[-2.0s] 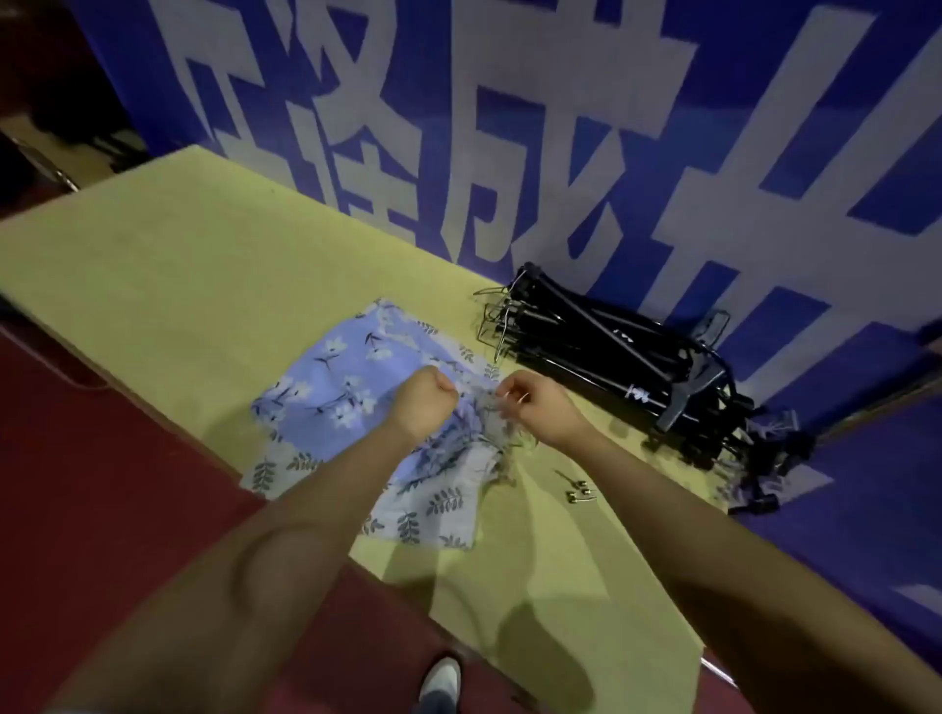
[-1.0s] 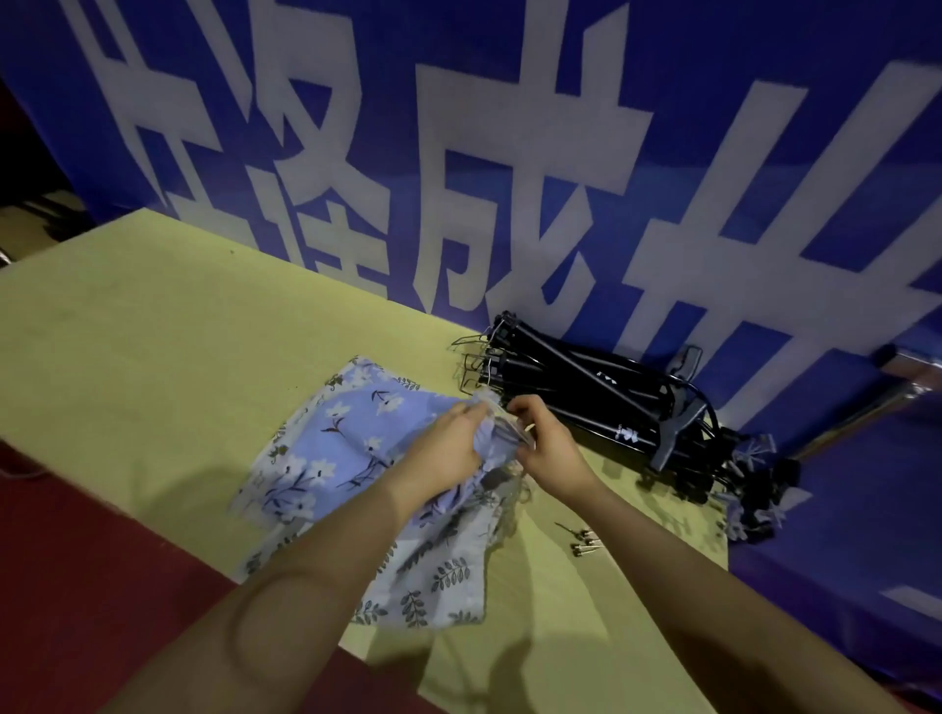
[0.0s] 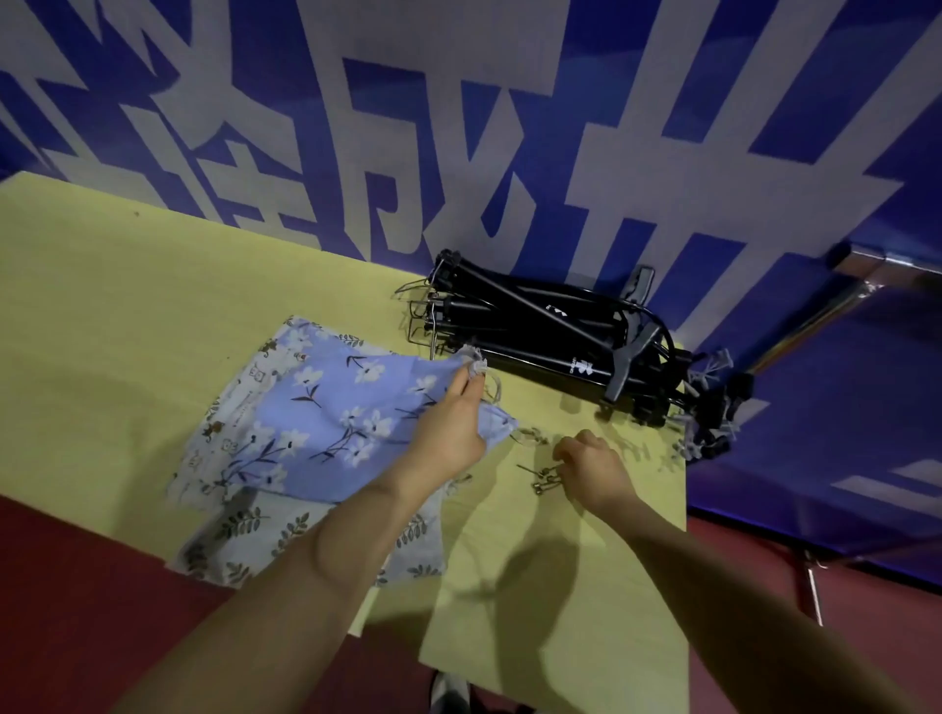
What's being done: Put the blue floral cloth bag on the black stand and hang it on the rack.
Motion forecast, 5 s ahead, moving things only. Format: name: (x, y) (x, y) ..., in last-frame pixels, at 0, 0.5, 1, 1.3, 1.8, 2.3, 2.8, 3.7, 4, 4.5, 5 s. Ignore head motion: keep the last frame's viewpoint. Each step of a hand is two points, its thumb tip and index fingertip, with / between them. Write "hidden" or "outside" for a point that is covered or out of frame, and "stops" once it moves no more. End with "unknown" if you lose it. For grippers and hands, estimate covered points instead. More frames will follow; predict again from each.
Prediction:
blue floral drawstring bag: (353, 424) (349, 419) (318, 408) (321, 384) (355, 355) (367, 360) (343, 381) (368, 448) (369, 460) (333, 407) (325, 404)
black hand pump (stand): (537, 302) (537, 302) (537, 302) (537, 302) (539, 300) (544, 297) (568, 303) (596, 372) (573, 401) (579, 386) (544, 344)
small metal inflation needle: (555, 471) (548, 430) hidden hidden hidden hidden hidden hidden hidden hidden hidden
left hand: (475, 432)/(477, 368) (475, 426)/(482, 359) (442, 402)/(448, 319) (444, 356)/(441, 276) (457, 327)/(448, 261) (454, 322)/(436, 259) (447, 350)/(419, 263) (431, 371)/(414, 281) (425, 394)/(441, 288) (426, 384)/(465, 306) (451, 372)/(446, 337)
right hand: (564, 460)/(556, 450) (563, 428)/(558, 438) (457, 389)/(454, 387) (492, 335)/(496, 338) (539, 328)/(540, 293) (525, 308)/(532, 265) (548, 320)/(554, 288) (579, 398)/(578, 355) (573, 418)/(553, 372) (549, 380)/(529, 357) (489, 353)/(478, 331)

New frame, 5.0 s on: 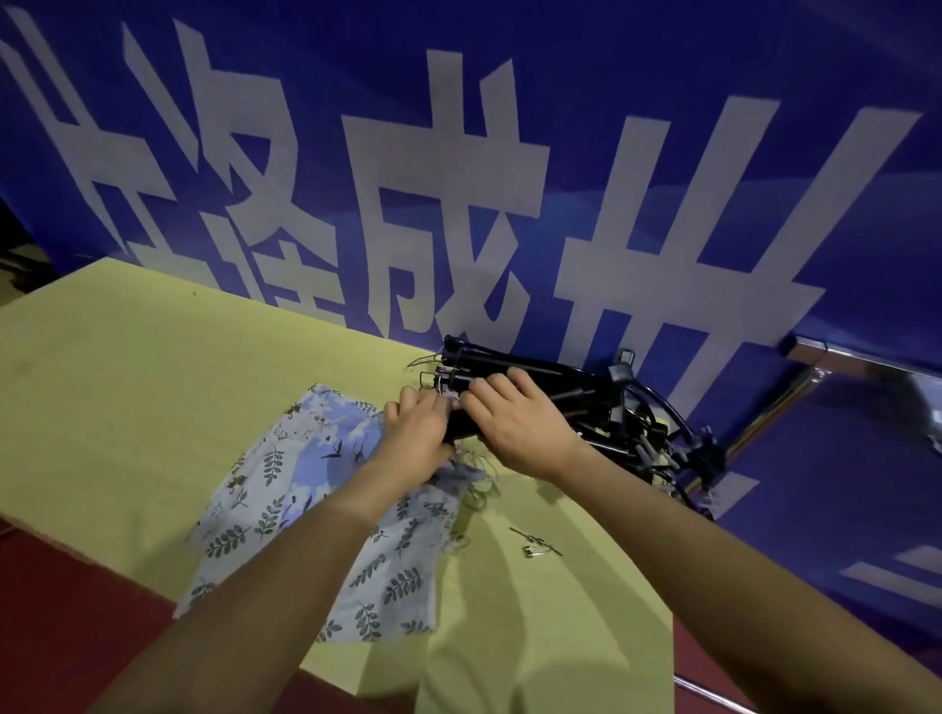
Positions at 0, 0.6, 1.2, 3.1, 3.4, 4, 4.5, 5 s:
blue floral drawstring bag: (341, 456) (367, 505) (382, 486) (463, 435) (476, 433) (477, 425) (596, 445) (737, 507)
black hand pump (stand): (530, 412) (446, 364) (436, 340) (466, 356) (487, 354) (519, 399) (585, 371) (762, 421)
left hand: (450, 434)/(448, 404) (408, 418)/(396, 405) (397, 398)/(390, 368) (409, 346)/(442, 282) (441, 317)/(471, 296) (519, 322)/(504, 294) (648, 269)/(607, 298) (902, 355)/(856, 366)
right hand: (482, 418)/(472, 399) (460, 451)/(451, 445) (500, 348)/(500, 357) (527, 372)/(506, 346) (576, 287)/(565, 290) (553, 100)/(565, 146) outside/(661, 56) outside

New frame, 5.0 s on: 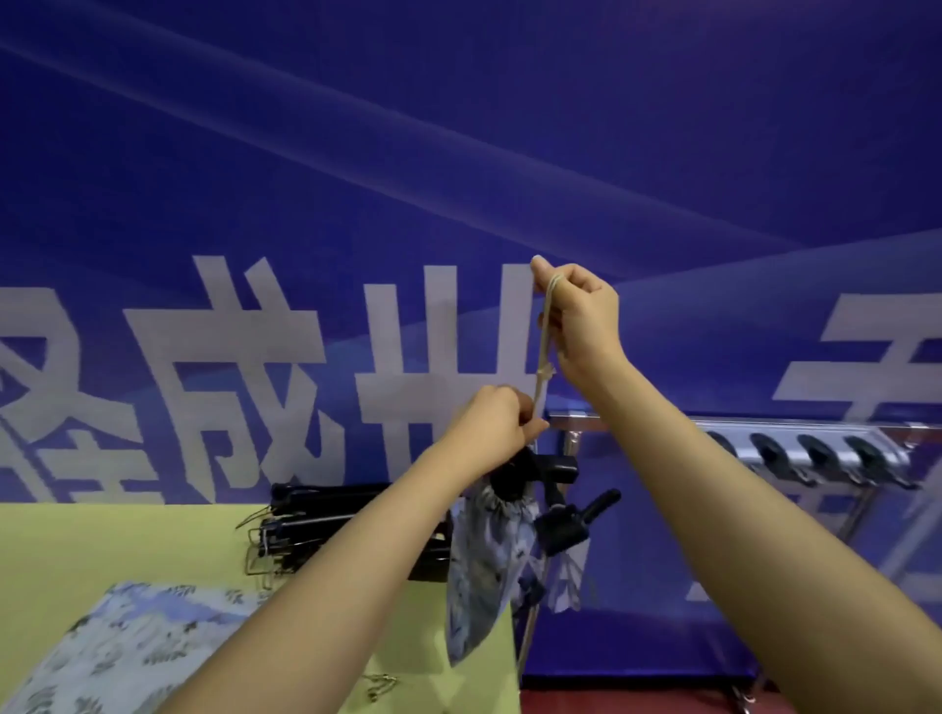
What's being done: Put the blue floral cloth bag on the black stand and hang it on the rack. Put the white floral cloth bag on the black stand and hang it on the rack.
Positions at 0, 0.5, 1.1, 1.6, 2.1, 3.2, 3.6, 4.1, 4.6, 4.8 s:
blue floral drawstring bag: (486, 567) (674, 604) (693, 656) (654, 654) (631, 614) (601, 608) stops
white leaf-print drawstring bag: (125, 662) (125, 662) (125, 662) (125, 662) (125, 662) (125, 662) (125, 662) outside outside outside
black hand pump (stand): (523, 486) (646, 527) (672, 601) (657, 608) (616, 587) (642, 574) stops
left hand: (544, 417)/(520, 431) (690, 475)/(667, 487) (723, 513)/(716, 527) (666, 500)/(682, 502) (643, 477)/(655, 480) (519, 526)/(535, 525) (306, 618)/(320, 608) (279, 706)/(257, 685) (227, 665)/(233, 659) (221, 631)/(228, 616)
right hand: (533, 260)/(545, 295) (686, 333)/(709, 360) (711, 439)/(745, 456) (713, 503)/(708, 515) (670, 459)/(663, 465) (578, 514)/(566, 515) (380, 580)/(364, 584) (293, 690)/(277, 663) (263, 636)/(264, 635) (253, 602)/(257, 610)

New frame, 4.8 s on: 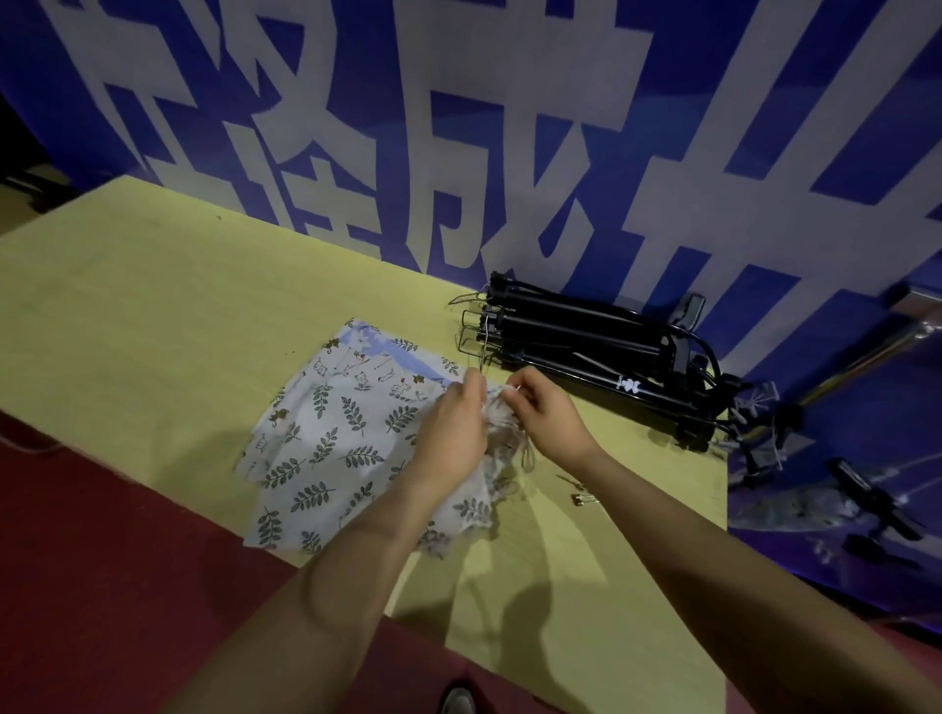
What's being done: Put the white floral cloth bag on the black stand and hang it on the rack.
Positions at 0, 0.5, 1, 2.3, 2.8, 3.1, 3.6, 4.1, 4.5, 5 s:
white leaf-print drawstring bag: (361, 464) (513, 417) (539, 423) (551, 407) (549, 430) (559, 437) (533, 416) (547, 422) (556, 399) (552, 394)
small metal inflation needle: (599, 497) (599, 497) (599, 497) (599, 497) (597, 498) (635, 436) hidden hidden hidden hidden
left hand: (475, 404)/(482, 393) (485, 384)/(495, 352) (545, 330)/(524, 318) (506, 386)/(536, 317) (518, 406)/(543, 346) (526, 404)/(563, 350) (511, 385)/(553, 315) (524, 369)/(546, 344) (542, 328)/(547, 322) (528, 329)/(536, 312)
right hand: (504, 389)/(506, 396) (560, 324)/(560, 330) (587, 296)/(575, 304) (624, 452)/(610, 445) (610, 494)/(607, 498) (640, 442)/(635, 445) (554, 398)/(560, 389) (622, 352)/(622, 334) (601, 321)/(609, 294) (593, 327)/(601, 296)

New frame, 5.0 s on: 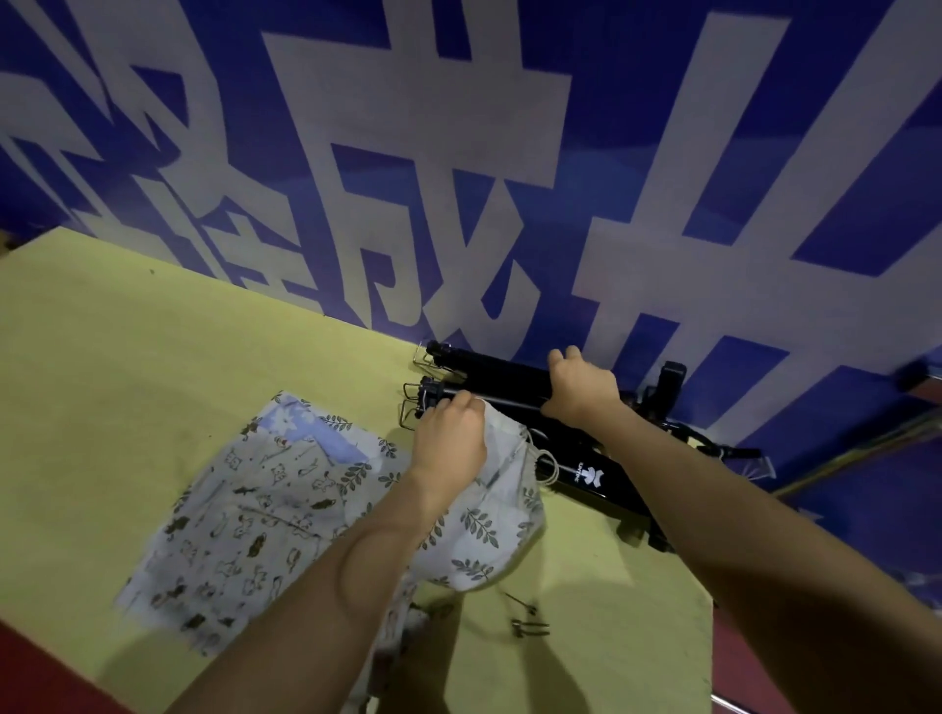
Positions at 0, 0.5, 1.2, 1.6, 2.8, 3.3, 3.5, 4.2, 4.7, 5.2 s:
white leaf-print drawstring bag: (486, 508) (468, 508) (463, 530) (455, 539) (440, 547) (431, 540) (422, 540) (441, 546) (440, 553) (430, 539)
black hand pump (stand): (548, 389) (572, 366) (671, 450) (653, 562) (599, 471) (500, 357) (476, 340) (495, 362) (482, 385) (487, 426)
left hand: (461, 420)/(475, 394) (435, 430)/(450, 392) (437, 469)/(441, 395) (426, 474)/(438, 378) (489, 473)/(476, 425) (464, 450)/(436, 434) (451, 449)/(420, 441) (455, 449)/(426, 427) (449, 461)/(432, 408) (381, 454)/(400, 380)
right hand: (547, 404)/(557, 366) (572, 384)/(587, 353) (652, 460)/(671, 405) (634, 553)/(637, 487) (540, 483)/(531, 448) (499, 455)/(509, 387) (491, 437)/(487, 437) (494, 413)/(483, 425) (472, 374)/(484, 350) (474, 427)/(495, 394)

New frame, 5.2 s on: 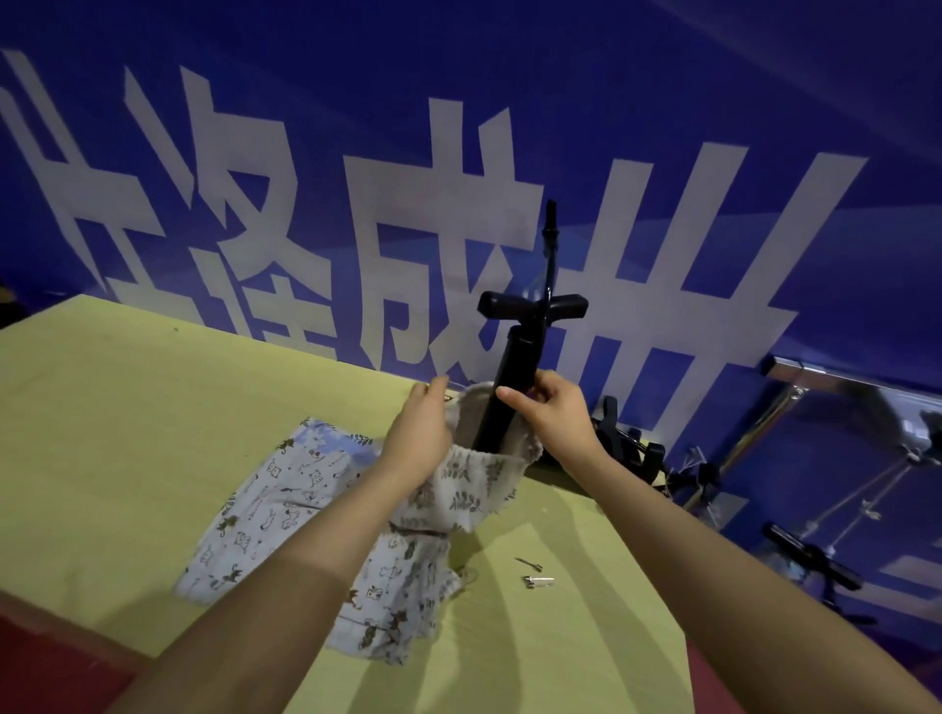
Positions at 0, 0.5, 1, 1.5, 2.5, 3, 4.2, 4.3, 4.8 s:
white leaf-print drawstring bag: (471, 474) (464, 486) (478, 474) (491, 464) (764, 521) outside outside outside outside
black hand pump (stand): (512, 380) (480, 406) (489, 397) (520, 383) (787, 397) hidden outside outside outside
left hand: (433, 417)/(443, 367) (440, 388)/(461, 327) (448, 371)/(478, 324) (506, 378)/(499, 346) (765, 401)/(768, 331) outside outside outside outside
right hand: (502, 384)/(511, 369) (469, 422)/(480, 394) (545, 350)/(543, 352) (576, 259)/(572, 298) outside/(926, 204) outside outside outside outside

